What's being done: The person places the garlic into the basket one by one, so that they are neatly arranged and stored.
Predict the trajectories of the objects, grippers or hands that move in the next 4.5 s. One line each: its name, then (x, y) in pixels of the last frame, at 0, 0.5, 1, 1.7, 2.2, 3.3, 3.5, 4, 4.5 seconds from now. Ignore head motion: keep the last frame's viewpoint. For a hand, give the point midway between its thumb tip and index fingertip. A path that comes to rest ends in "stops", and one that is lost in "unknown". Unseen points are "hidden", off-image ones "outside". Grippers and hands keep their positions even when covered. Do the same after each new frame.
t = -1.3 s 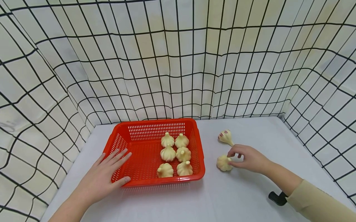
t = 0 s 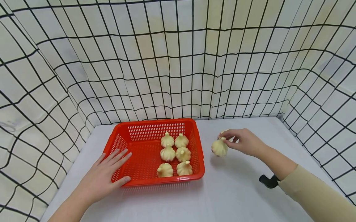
white garlic bulb: (219, 147) (209, 135) (187, 128) (161, 129) (156, 136) (153, 143) stops
right hand: (214, 140) (204, 127) (181, 119) (153, 121) (145, 127) (145, 136) (145, 137) (145, 133) (148, 126)

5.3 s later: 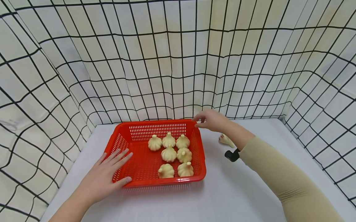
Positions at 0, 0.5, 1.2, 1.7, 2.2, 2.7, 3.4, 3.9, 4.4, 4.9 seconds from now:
white garlic bulb with purple marks: (225, 140) (225, 140) (225, 138) (226, 138) (226, 139) (227, 146) (232, 157) (229, 157) stops
right hand: (187, 124) (210, 134) (219, 136) (218, 136) (218, 138) (219, 145) (222, 155) (218, 158) (217, 157) (221, 154)

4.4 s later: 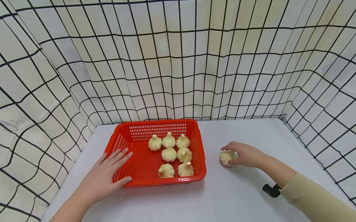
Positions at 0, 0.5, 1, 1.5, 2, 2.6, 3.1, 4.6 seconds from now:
white garlic bulb with purple marks: (226, 158) (228, 159) (228, 160) (228, 159) (228, 154) (219, 139) (201, 131) (161, 138)
right hand: (217, 157) (222, 154) (227, 154) (227, 152) (225, 146) (217, 132) (198, 124) (153, 130)

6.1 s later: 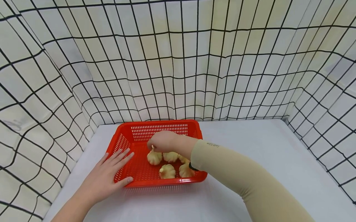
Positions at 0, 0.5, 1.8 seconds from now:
right hand: (147, 151) (147, 145) (194, 138)

